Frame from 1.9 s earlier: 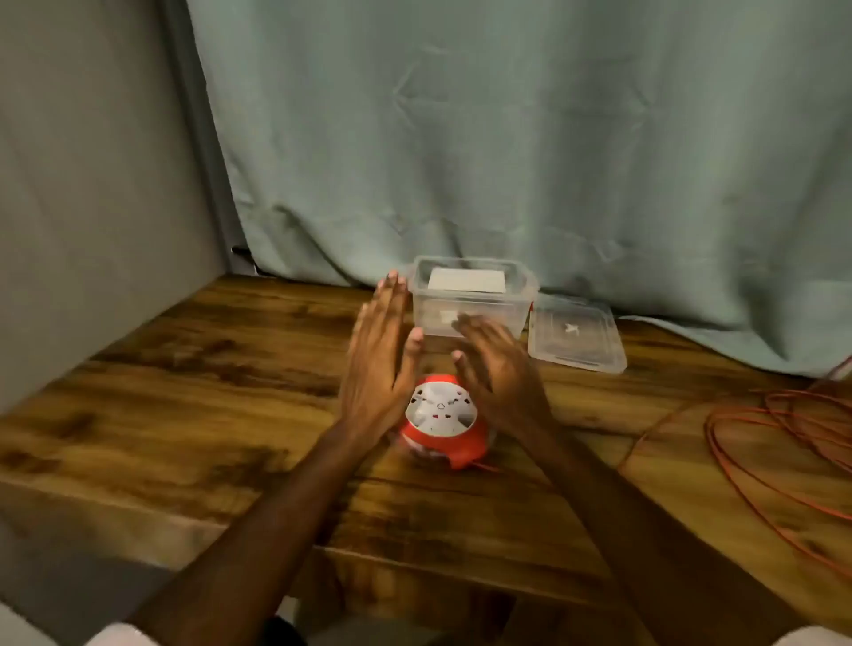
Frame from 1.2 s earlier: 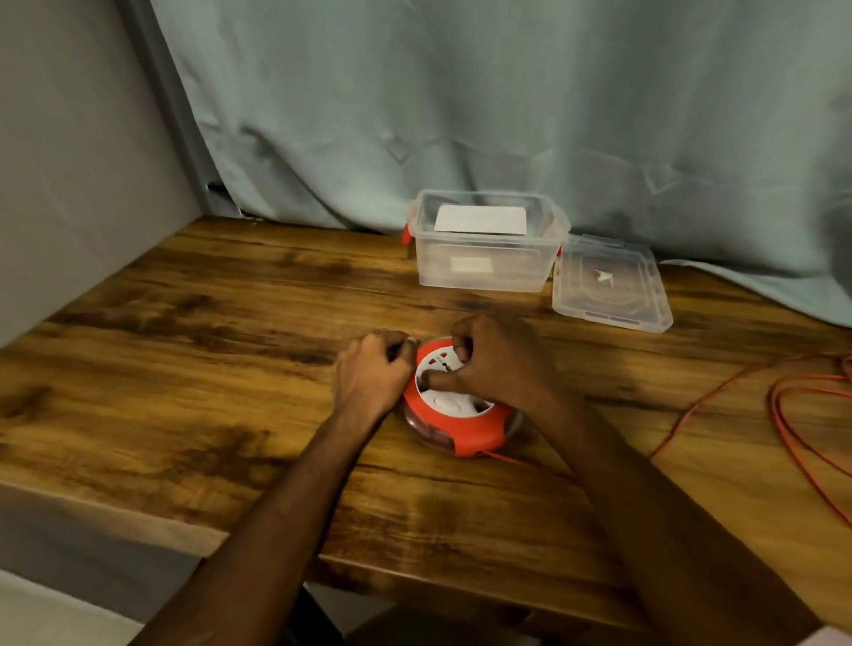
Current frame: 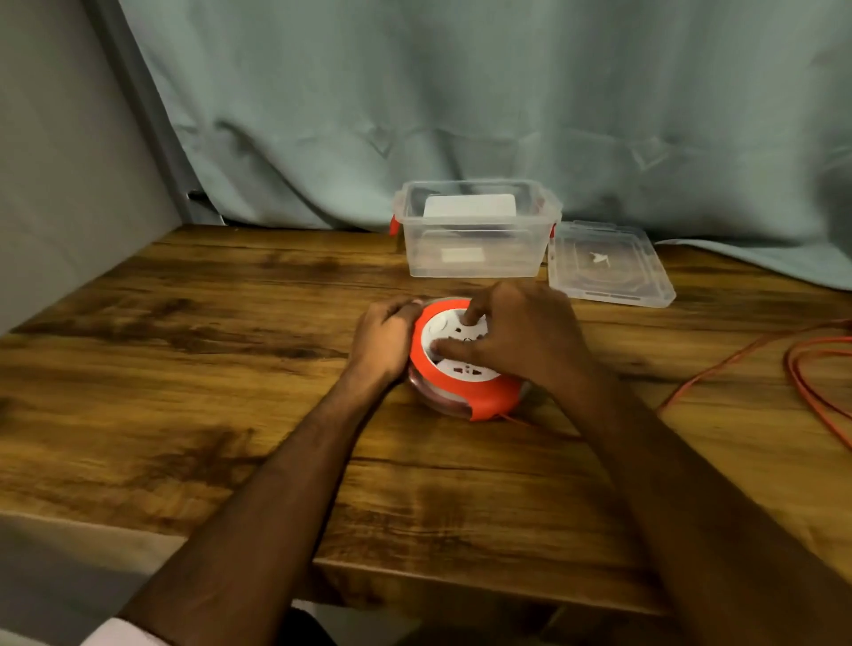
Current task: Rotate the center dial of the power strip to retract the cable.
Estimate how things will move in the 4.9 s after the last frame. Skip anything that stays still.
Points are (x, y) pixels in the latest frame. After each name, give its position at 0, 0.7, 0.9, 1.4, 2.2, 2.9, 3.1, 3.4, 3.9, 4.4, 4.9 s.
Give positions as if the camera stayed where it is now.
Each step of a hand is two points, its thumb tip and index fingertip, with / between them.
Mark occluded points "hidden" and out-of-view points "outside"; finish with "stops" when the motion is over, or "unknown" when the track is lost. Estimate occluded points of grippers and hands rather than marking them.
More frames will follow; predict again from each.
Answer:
round orange and white power strip reel with cable: (466, 358) (471, 364) (469, 362) (467, 343) (476, 339) (475, 341) (477, 341) (475, 339) (479, 342) stops
left hand: (421, 299)/(448, 302) (425, 304)/(443, 316) (422, 303)/(446, 311) (415, 292)/(438, 308) (445, 283)/(453, 291) (440, 285)/(451, 295) (439, 284)/(457, 292) (435, 285)/(453, 293) (438, 283)/(456, 292) stops
right hand: (429, 344)/(464, 313) (455, 369)/(451, 325) (449, 368)/(446, 320) (444, 297)/(486, 288) (440, 317)/(490, 302) (458, 332)/(449, 305) (467, 350)/(449, 302) (446, 330)/(469, 292) (462, 292)/(500, 300) (450, 339)/(466, 295) (467, 294)/(508, 297)

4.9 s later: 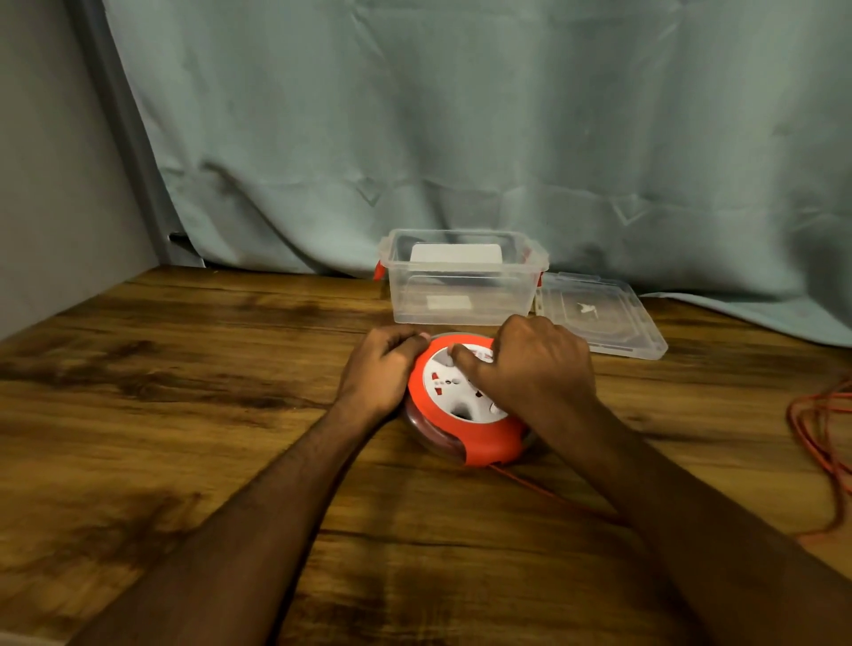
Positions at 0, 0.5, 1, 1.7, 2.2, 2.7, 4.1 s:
right hand: (453, 340)/(496, 345) (445, 396)/(448, 350) (449, 342)/(503, 337) (452, 407)/(447, 350) (444, 353)/(502, 349) (456, 411)/(443, 358) (450, 398)/(443, 351)

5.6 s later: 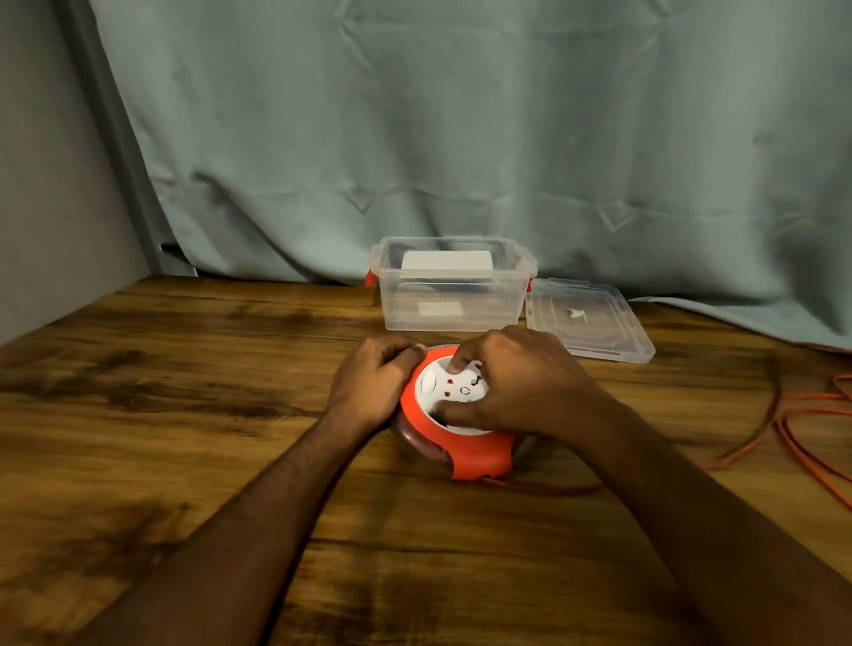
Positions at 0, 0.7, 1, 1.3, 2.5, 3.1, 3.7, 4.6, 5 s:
right hand: (429, 407)/(445, 354) (443, 364)/(483, 367) (438, 419)/(436, 360) (424, 381)/(476, 364) (423, 372)/(484, 359) (445, 415)/(438, 366) (432, 361)/(482, 347) (440, 402)/(434, 347) (429, 389)/(446, 349)

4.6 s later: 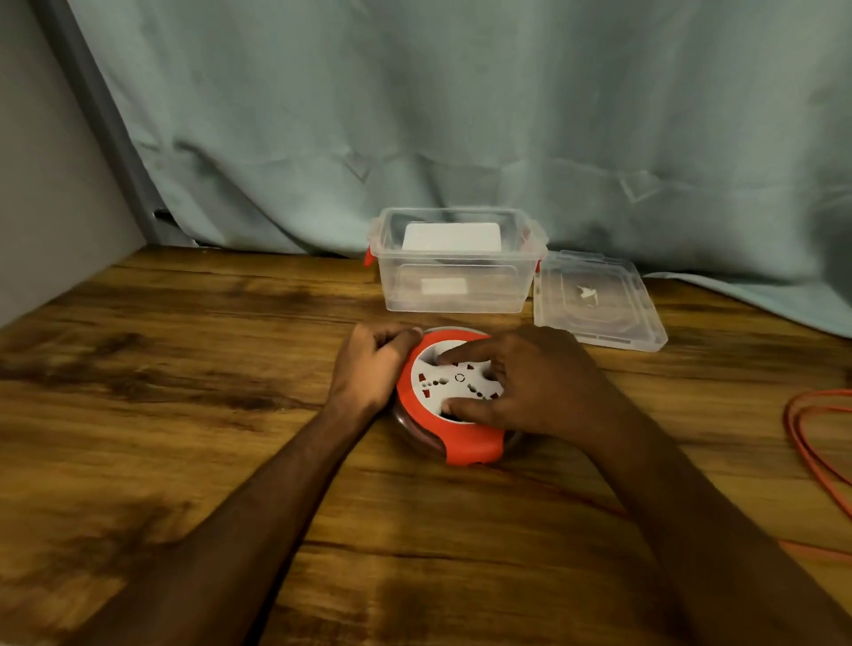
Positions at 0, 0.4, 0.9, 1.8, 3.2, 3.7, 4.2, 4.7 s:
round orange and white power strip reel with cable: (458, 393) (462, 391) (467, 396) (468, 400) (468, 402) stops
left hand: (419, 327)/(434, 345) (421, 325)/(431, 352) (433, 329)/(436, 360) (434, 328)/(430, 370) (430, 326)/(438, 372) (432, 327)/(428, 369) stops
right hand: (437, 405)/(434, 343) (427, 389)/(446, 342) (438, 354)/(491, 352) (443, 409)/(448, 348) (430, 392)/(465, 348) (447, 361)/(485, 355) (437, 410)/(456, 355) (436, 356)/(487, 359)

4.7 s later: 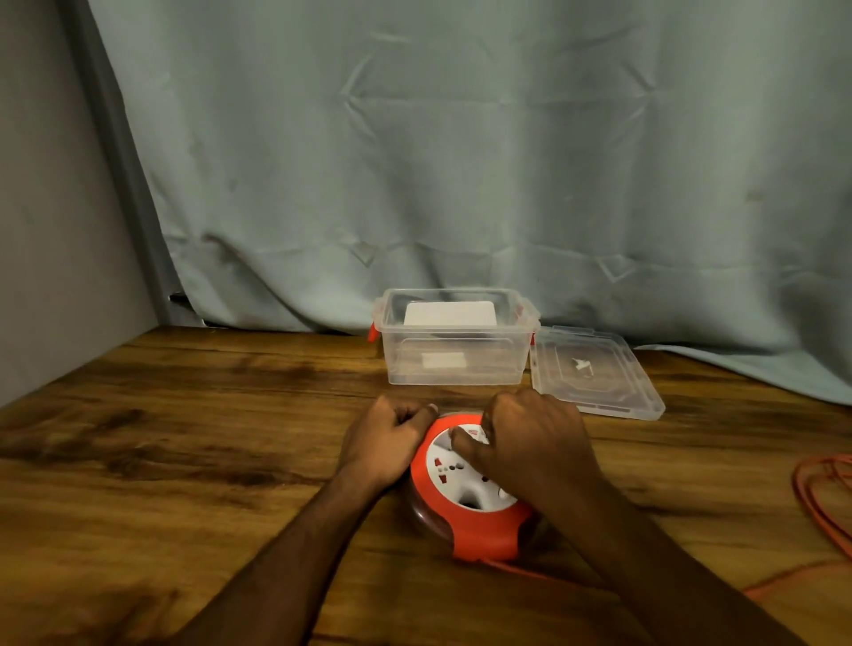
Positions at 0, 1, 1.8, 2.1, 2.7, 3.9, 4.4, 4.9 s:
right hand: (440, 425)/(490, 427) (456, 492)/(438, 431) (453, 464)/(451, 443) (470, 500)/(439, 445) (433, 460)/(496, 440) (460, 497)/(441, 438) (453, 497)/(447, 434) (439, 459)/(490, 430)

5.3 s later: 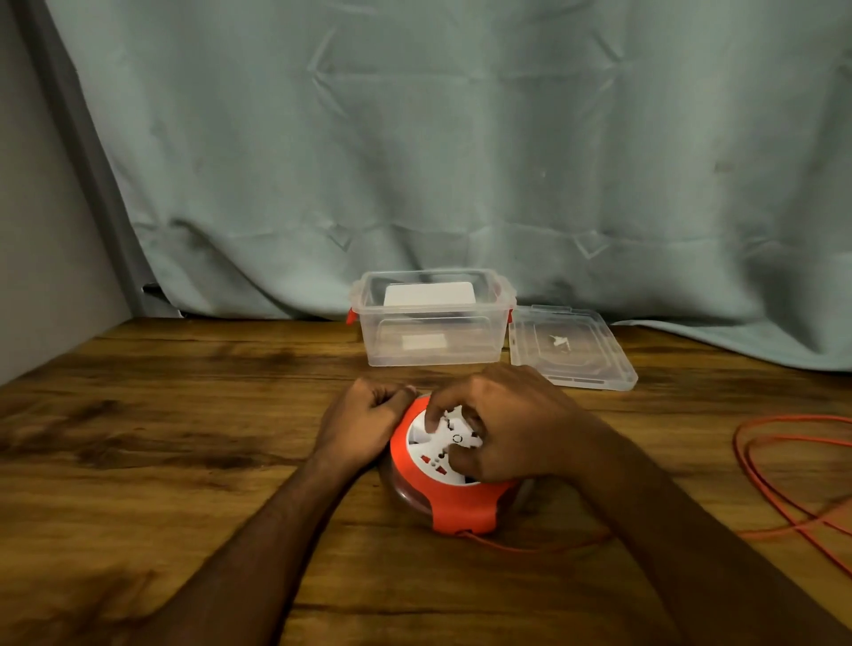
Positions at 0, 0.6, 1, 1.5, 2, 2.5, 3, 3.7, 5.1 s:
left hand: (415, 379)/(408, 424) (413, 380)/(411, 426) (412, 379)/(419, 422) (410, 377)/(415, 423) (413, 379)/(427, 420) (411, 377)/(422, 421) (411, 378)/(417, 422) (415, 395)/(428, 403) (421, 377)/(438, 383)
right hand: (447, 455)/(429, 421) (458, 466)/(451, 390) (460, 462)/(490, 407) (427, 459)/(487, 421) (476, 453)/(452, 402) (443, 461)/(487, 423) (447, 438)/(449, 407) (467, 463)/(449, 400) (475, 439)/(451, 396)

